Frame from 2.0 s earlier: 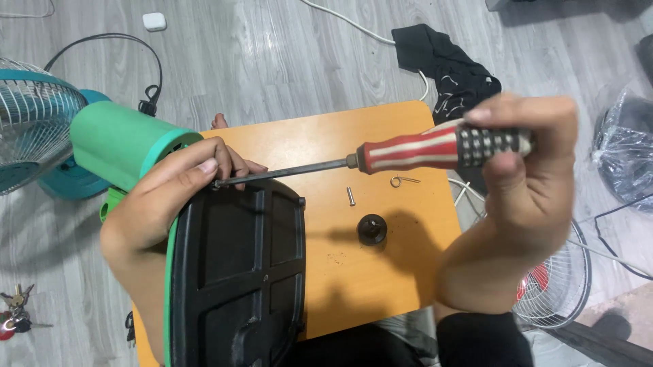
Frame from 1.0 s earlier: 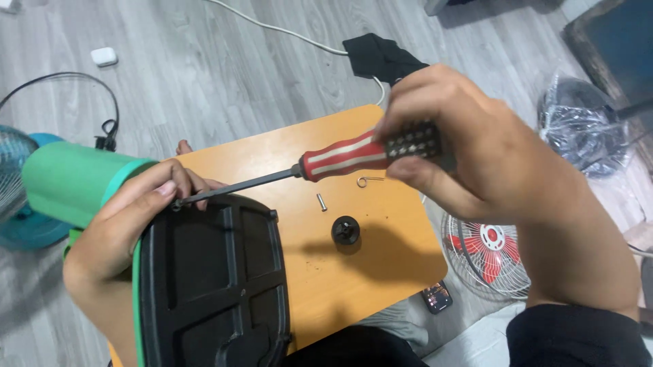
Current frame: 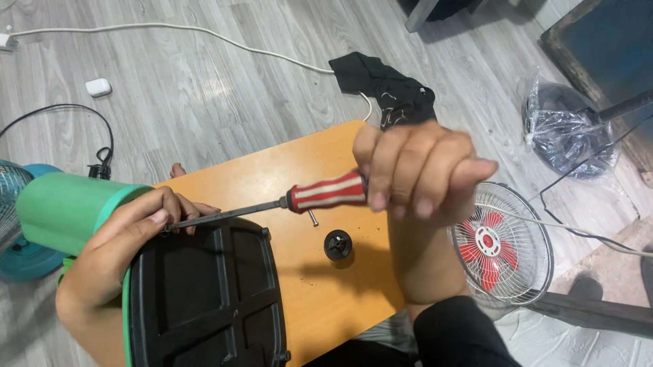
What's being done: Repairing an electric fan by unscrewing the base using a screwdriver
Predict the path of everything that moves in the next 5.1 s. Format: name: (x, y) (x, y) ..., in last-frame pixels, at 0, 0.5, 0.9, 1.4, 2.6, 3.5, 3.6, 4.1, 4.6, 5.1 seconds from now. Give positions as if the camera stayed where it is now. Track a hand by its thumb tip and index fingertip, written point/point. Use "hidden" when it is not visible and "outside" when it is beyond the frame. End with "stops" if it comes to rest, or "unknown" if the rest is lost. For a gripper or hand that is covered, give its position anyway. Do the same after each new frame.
screwdriver with stars-and-stripes handle: (314, 196) (322, 198) (322, 188) (332, 194) (332, 202) (327, 187) (333, 191) (329, 206) (331, 176) (335, 172)
left hand: (162, 211)/(178, 231) (169, 216)/(183, 233) (170, 219)/(176, 238) (174, 216)/(188, 235) (172, 213)/(186, 230) (176, 214)/(192, 229) (177, 214)/(192, 230) (176, 218)/(189, 231) (181, 223)/(189, 239) (179, 219)/(195, 235)
right hand: (478, 171)/(434, 199) (413, 190)/(429, 168) (397, 184)/(407, 155) (424, 198)/(437, 178) (404, 225)/(457, 177) (418, 195)/(415, 142) (428, 187)/(440, 137) (412, 243)/(409, 168) (419, 182)/(421, 122) (420, 152)/(425, 106)

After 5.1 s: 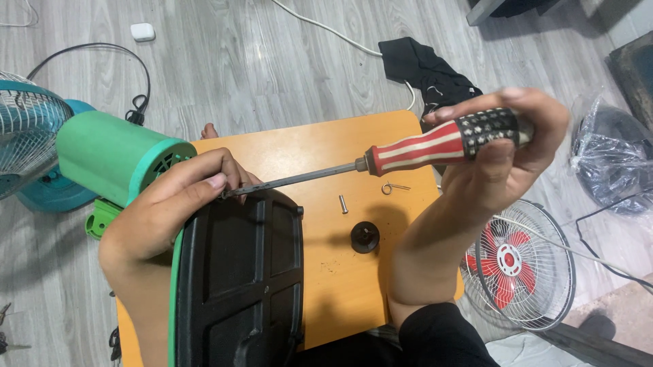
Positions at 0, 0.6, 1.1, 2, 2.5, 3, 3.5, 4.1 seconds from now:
screwdriver with stars-and-stripes handle: (396, 156) (399, 164) (400, 163) (399, 163) (398, 176) stops
right hand: (505, 149)/(520, 98) (491, 162)/(530, 111) (488, 160)/(543, 109) (479, 157)/(524, 110) (471, 192)/(558, 148) (505, 209)/(558, 151) (517, 214)/(562, 146) (522, 212)/(525, 154)

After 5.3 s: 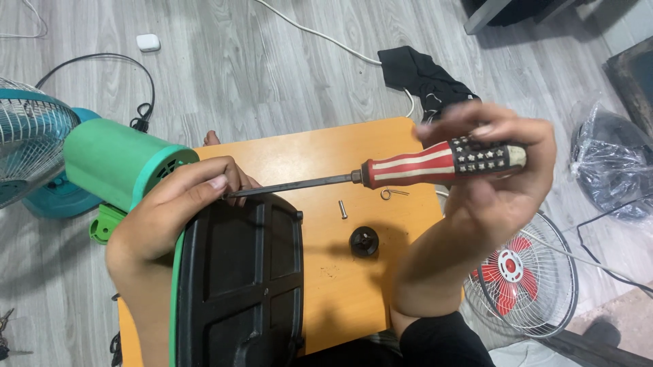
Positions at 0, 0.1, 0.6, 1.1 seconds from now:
right hand: (483, 187)/(493, 128) (471, 179)/(510, 121) (480, 182)/(510, 130) (479, 187)/(517, 147)

